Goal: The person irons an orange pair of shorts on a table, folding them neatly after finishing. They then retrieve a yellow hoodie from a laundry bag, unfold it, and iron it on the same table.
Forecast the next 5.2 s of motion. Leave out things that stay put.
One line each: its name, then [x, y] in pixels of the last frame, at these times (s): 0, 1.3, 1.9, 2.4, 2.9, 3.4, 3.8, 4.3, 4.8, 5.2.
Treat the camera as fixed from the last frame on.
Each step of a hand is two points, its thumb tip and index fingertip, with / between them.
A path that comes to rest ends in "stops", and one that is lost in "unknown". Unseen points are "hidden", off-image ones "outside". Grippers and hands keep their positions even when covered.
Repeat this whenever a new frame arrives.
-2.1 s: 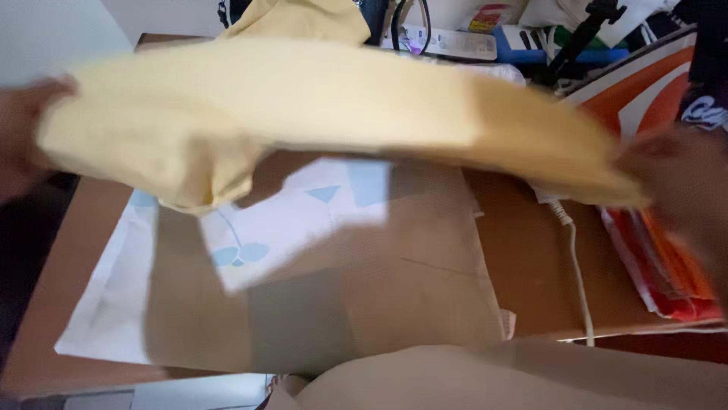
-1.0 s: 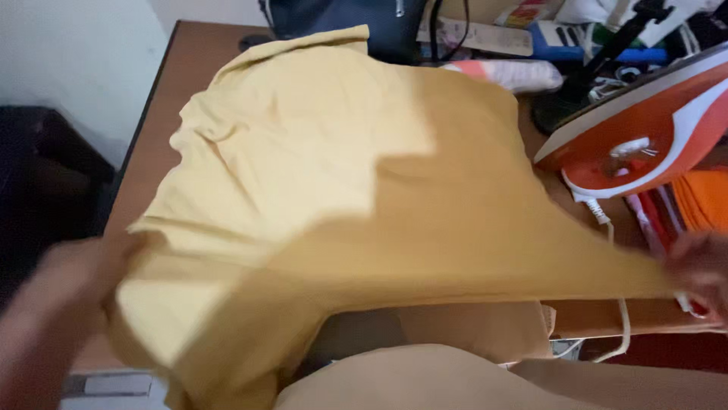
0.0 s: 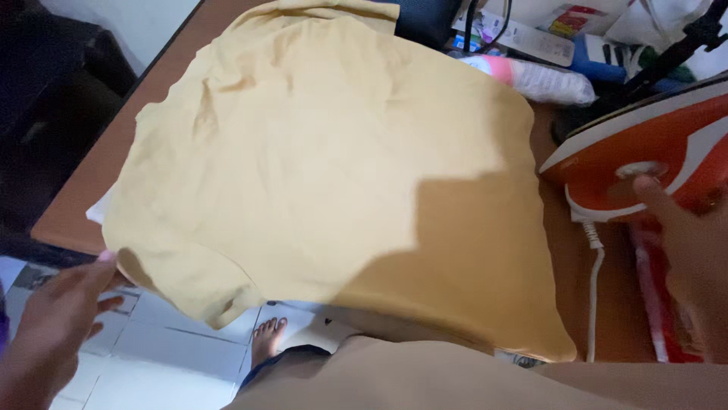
yellow hoodie: [341, 182] [336, 119] [348, 206] [314, 179] [309, 193] [312, 217] [310, 208] [323, 159] stops
orange and white iron: [643, 159] [312, 227] [298, 139] [239, 86] [203, 109] [145, 132] [229, 119] [346, 208] [467, 245] [406, 285]
left hand: [114, 255]/[117, 275] [182, 345]/[187, 358] [106, 280]/[103, 282] [160, 183]/[156, 193] [153, 201]/[165, 211] [152, 232]/[151, 238] [157, 237]/[154, 243] [98, 165]/[88, 173] [270, 207]/[252, 155] [266, 214]/[249, 163]
right hand: [647, 197]/[664, 208] [298, 219]/[317, 184] [287, 137]/[311, 117] [237, 90]/[275, 77] [208, 111]/[254, 95] [186, 153]/[230, 138] [232, 126]/[273, 112] [339, 211]/[371, 199] [453, 227]/[473, 231] [417, 284]/[435, 281]

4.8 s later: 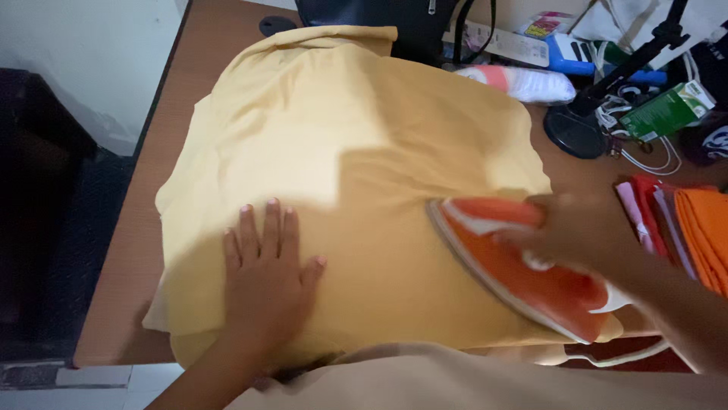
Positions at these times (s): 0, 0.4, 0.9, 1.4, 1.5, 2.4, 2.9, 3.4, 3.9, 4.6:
yellow hoodie: [364, 199] [364, 199] [364, 199] [364, 199] [364, 199] [364, 199] [365, 202] [360, 201] [365, 170] [362, 166]
orange and white iron: [529, 264] [486, 315] [501, 263] [464, 150] [439, 174] [518, 252] [516, 124] [517, 138] stops
left hand: [319, 259]/[288, 210] [318, 267]/[287, 219] [314, 270]/[283, 219] [273, 254]/[224, 216] [271, 254]/[220, 218] [241, 314]/[167, 321] [222, 338]/[216, 359] [153, 360]/[163, 361] [143, 122]/[177, 140] [139, 115]/[143, 156]
right hand: [499, 242]/[513, 239] [479, 303]/[490, 294] [485, 261]/[495, 237] [426, 145]/[454, 122] [408, 172]/[429, 150] [485, 245]/[498, 212] [480, 128]/[481, 83] [508, 297]/[521, 305] [516, 208]/[511, 211] [513, 145]/[529, 116]

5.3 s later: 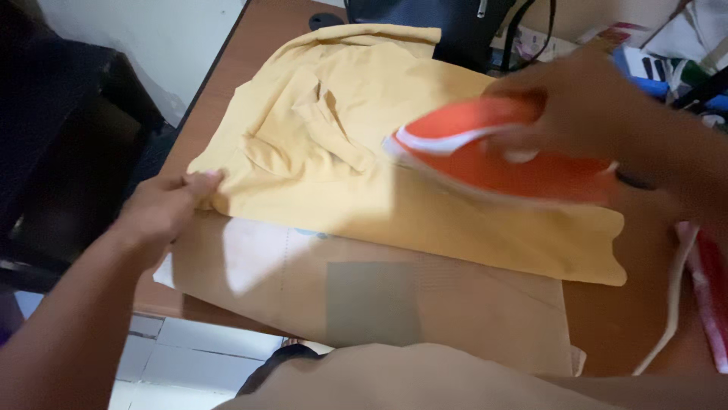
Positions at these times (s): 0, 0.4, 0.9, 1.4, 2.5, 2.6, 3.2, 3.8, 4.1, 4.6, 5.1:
yellow hoodie: [375, 165] [398, 142] [374, 120] [382, 117] [392, 162] [392, 162] [392, 162] [374, 165] [360, 135] [335, 132] [357, 141]
orange and white iron: [506, 150] [406, 220] [299, 209] [265, 198] [486, 253] [453, 258] [499, 216] [480, 183] stops
left hand: [222, 186]/[210, 199] [207, 193]/[199, 194] [209, 203]/[196, 183] [206, 204]/[202, 205] [307, 208]/[281, 173] [312, 213]/[274, 172] [317, 219]/[272, 175] [295, 205]/[282, 186] [287, 198]/[271, 179] [291, 193]/[260, 151] [312, 173]/[281, 126]
right hand: [497, 153]/[500, 102] [387, 208]/[400, 171] [307, 206]/[324, 171] [269, 190]/[296, 163] [474, 245]/[500, 229] [445, 253]/[471, 223] [471, 203]/[506, 170] [332, 144]/[331, 101] [392, 100]/[400, 104] [328, 43]/[331, 56] [338, 153]/[357, 101]

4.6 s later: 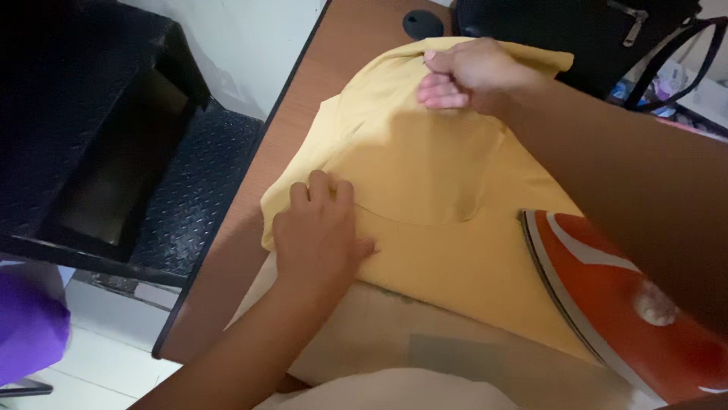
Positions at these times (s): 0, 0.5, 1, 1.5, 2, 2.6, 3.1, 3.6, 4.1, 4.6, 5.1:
yellow hoodie: [455, 199] [517, 246] [517, 246] [517, 246] [517, 246] [517, 246] [517, 246] [517, 246] [489, 202] [506, 200] [500, 225]
orange and white iron: [631, 305] [631, 305] [659, 339] [494, 303] [479, 247] [470, 236] [487, 324] [689, 364] [689, 344] stops
left hand: [372, 246]/[340, 191] [399, 225]/[369, 165] [380, 239]/[335, 173] [350, 235]/[302, 177] [349, 235]/[301, 179] [347, 241]/[298, 186] [334, 233]/[296, 184] [352, 220]/[326, 163] [381, 140]/[409, 167] [385, 141]/[408, 181] [373, 179]/[373, 184]
right hand: [425, 58]/[423, 71] [426, 198]/[455, 138] [653, 318]/[672, 285] [436, 211]/[465, 190] [453, 204]/[478, 177] [438, 193]/[474, 162] [439, 255]/[466, 230] [635, 308]/[665, 309] [467, 156]/[487, 141] [454, 308]/[450, 291] [563, 295]/[601, 248]

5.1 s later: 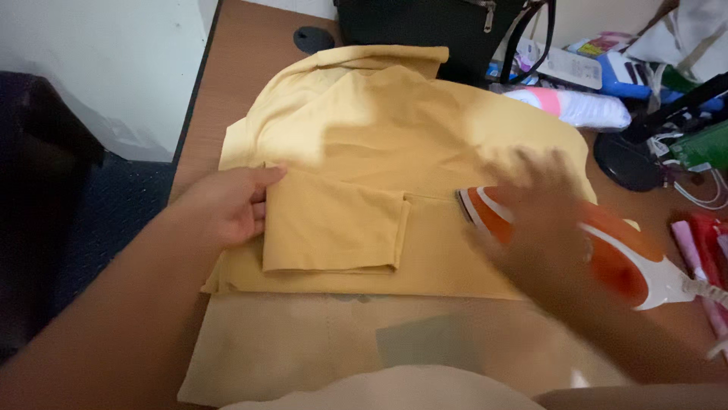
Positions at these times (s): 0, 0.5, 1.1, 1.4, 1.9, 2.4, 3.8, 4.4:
yellow hoodie: [398, 182] [359, 187] [381, 114] [389, 109] [389, 121] [406, 122] [406, 122] [412, 192]
orange and white iron: [580, 245] [479, 236] [357, 227] [352, 223] [321, 226] [365, 219] outside outside
left hand: [280, 170]/[286, 177] [276, 258]/[254, 261] [243, 262]/[222, 271] [225, 276]/[209, 276] [211, 278]/[210, 296] [184, 244]/[189, 259] [313, 265]/[298, 253] [223, 227]/[229, 245]
right hand: [471, 233]/[490, 184] [456, 214]/[471, 181] [315, 220]/[318, 171] [298, 211]/[319, 167] [278, 226]/[284, 175] [314, 204]/[325, 162] outside outside

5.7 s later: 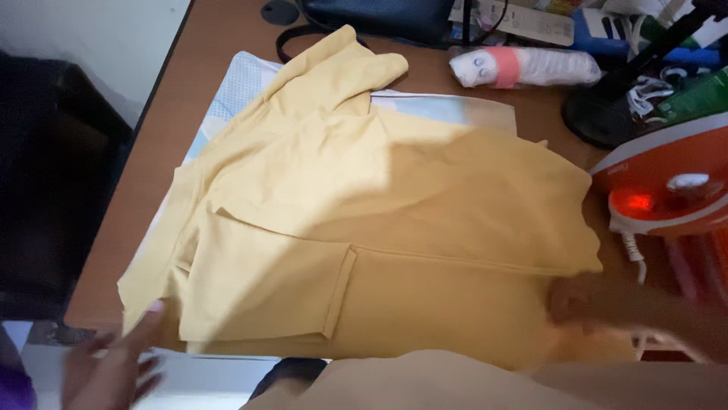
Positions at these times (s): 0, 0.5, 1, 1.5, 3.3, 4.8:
yellow hoodie: [364, 222] [376, 227] [382, 209] [372, 201] [375, 227] [330, 233]
orange and white iron: [671, 177] [671, 177] [671, 177] [671, 177] hidden [301, 164]
left hand: [160, 306]/[122, 322] [219, 168]/[189, 154] [237, 136]/[217, 113] [297, 128]/[287, 99] [186, 190]/[171, 171] [192, 162]/[195, 168]
right hand: [546, 309]/[552, 314] [511, 166]/[516, 137] [487, 137]/[502, 129] [417, 128]/[425, 117] unknown

